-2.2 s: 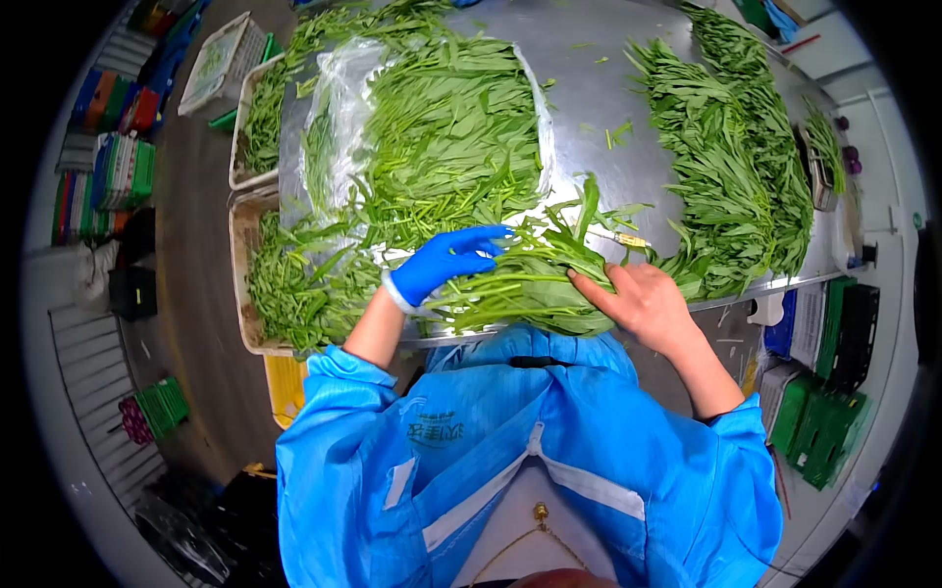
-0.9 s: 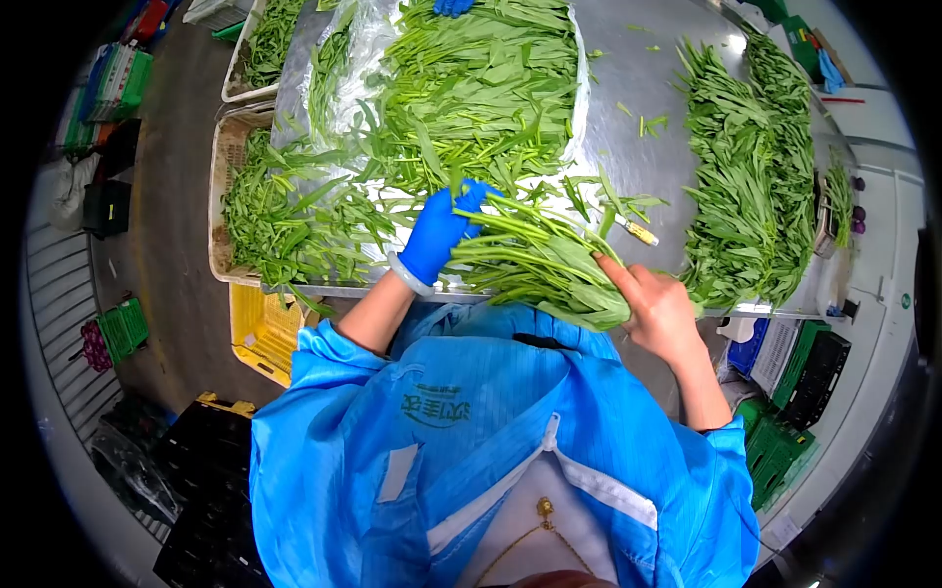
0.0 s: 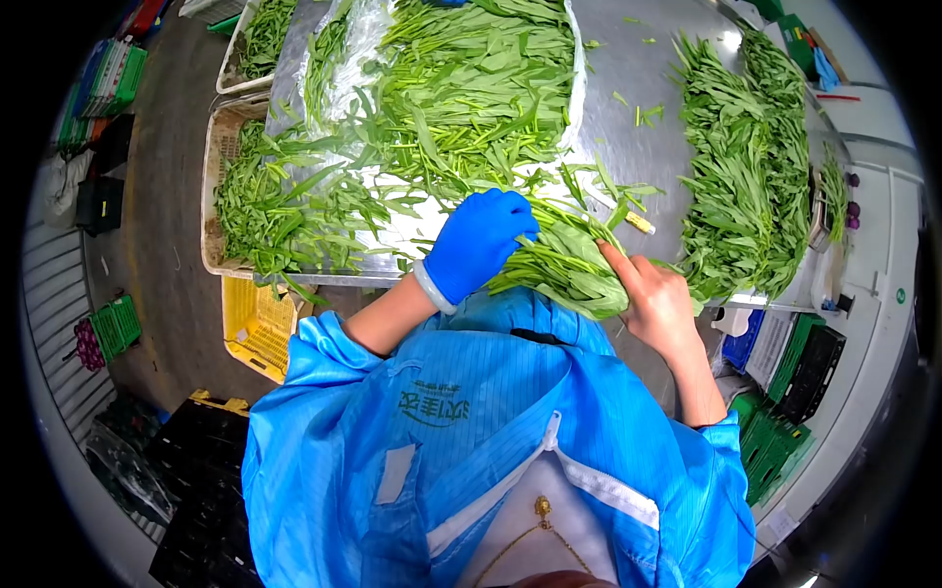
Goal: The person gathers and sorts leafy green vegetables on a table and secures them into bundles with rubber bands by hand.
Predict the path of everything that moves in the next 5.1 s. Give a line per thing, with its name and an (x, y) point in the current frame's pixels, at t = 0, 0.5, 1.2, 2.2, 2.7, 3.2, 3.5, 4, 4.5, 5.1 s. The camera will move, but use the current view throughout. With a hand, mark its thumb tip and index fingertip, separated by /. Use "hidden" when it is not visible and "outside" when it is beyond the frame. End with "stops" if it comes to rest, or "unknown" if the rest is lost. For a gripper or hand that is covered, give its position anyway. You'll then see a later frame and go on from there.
bunch of leafy green water spinach: (564, 256) (567, 245) (580, 240) (613, 208) (506, 182) (520, 284) (609, 191) (624, 161) (602, 185) (607, 187)
left hand: (522, 239)/(530, 230) (489, 208)/(486, 191) (506, 183)/(514, 173) (496, 243)/(489, 193) (511, 164)/(528, 136) (553, 268)/(565, 264) (449, 104)/(460, 98) (597, 215)/(600, 213) (579, 235)/(581, 233) (575, 215)/(587, 221)
right hand: (632, 299)/(606, 243) (628, 303)/(625, 243) (618, 291)/(611, 268) (636, 267)/(616, 260) (511, 287)/(543, 207) (589, 237)/(560, 228) (648, 281)/(639, 264) (596, 232)/(584, 225) (598, 243)/(591, 239) (600, 240)/(592, 240)

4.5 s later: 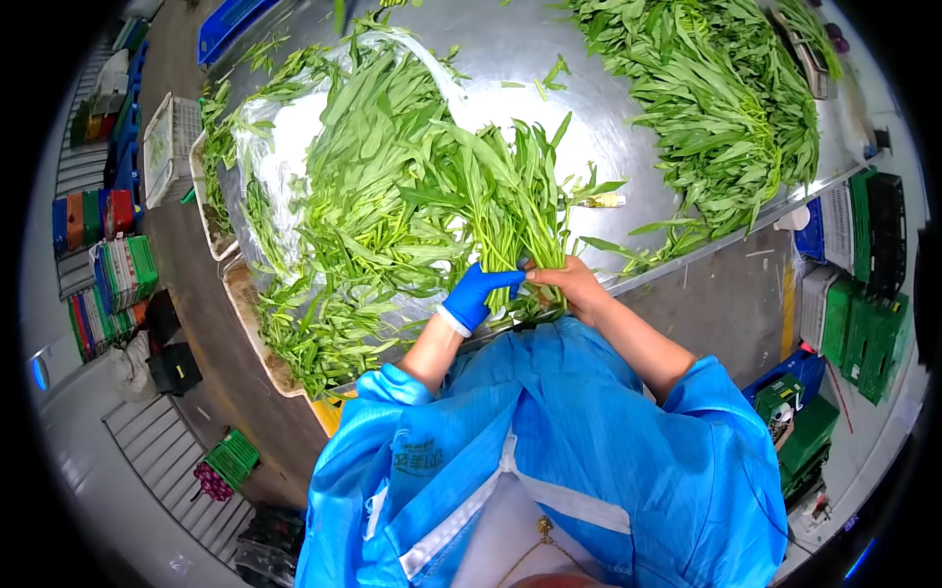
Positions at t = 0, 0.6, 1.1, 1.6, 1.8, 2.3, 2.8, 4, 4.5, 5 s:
bunch of leafy green water spinach: (514, 209) (519, 208) (518, 214) (635, 152) (634, 167) (537, 204) (542, 192) (523, 203) (536, 208) (573, 193)
left hand: (515, 273)/(522, 265) (498, 258)/(522, 251) (508, 276)/(513, 272) (350, 282)/(367, 260) (394, 241)/(408, 225) (514, 255)/(528, 260) (505, 256)/(513, 251) (506, 267)/(512, 259) (504, 257)/(509, 253) (423, 224)/(416, 206)
right hand: (532, 276)/(529, 271) (533, 270)/(533, 269) (530, 288)/(525, 281) (671, 284)/(657, 268) (645, 210)/(641, 204) (537, 269)/(538, 258) (552, 259)/(553, 245) (519, 250)/(526, 238) (530, 254)/(536, 241) (556, 268)/(563, 249)

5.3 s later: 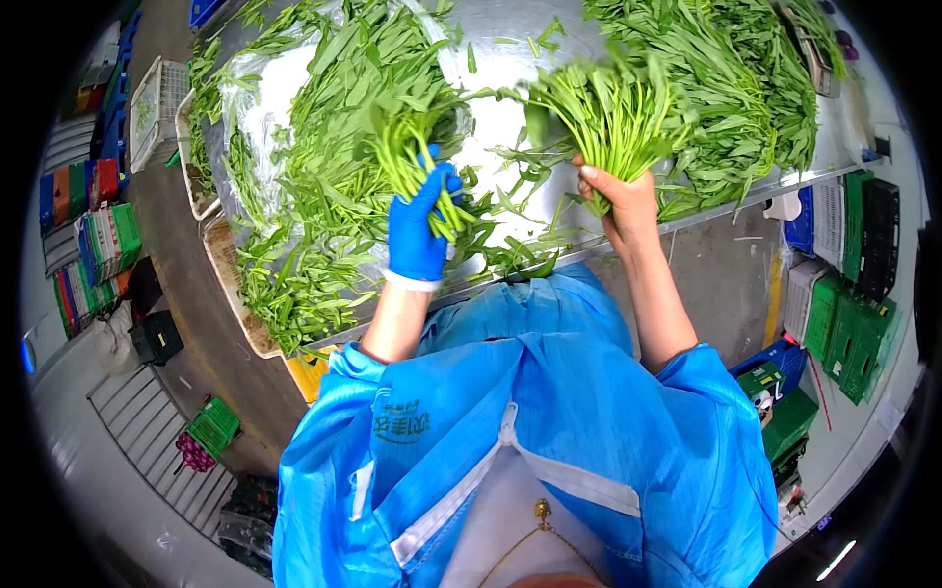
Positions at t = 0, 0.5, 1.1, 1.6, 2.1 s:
bunch of leafy green water spinach: (606, 118) (524, 165) (599, 181) (639, 255) (776, 278)
left hand: (435, 175)/(434, 153) (513, 208)/(522, 205) (495, 188)/(539, 197) (545, 212)/(573, 210) (771, 171)/(765, 166)
right hand: (583, 168)/(588, 156) (515, 237)/(513, 217) (580, 277)/(589, 243) (704, 338)/(710, 319) (774, 359)/(780, 345)

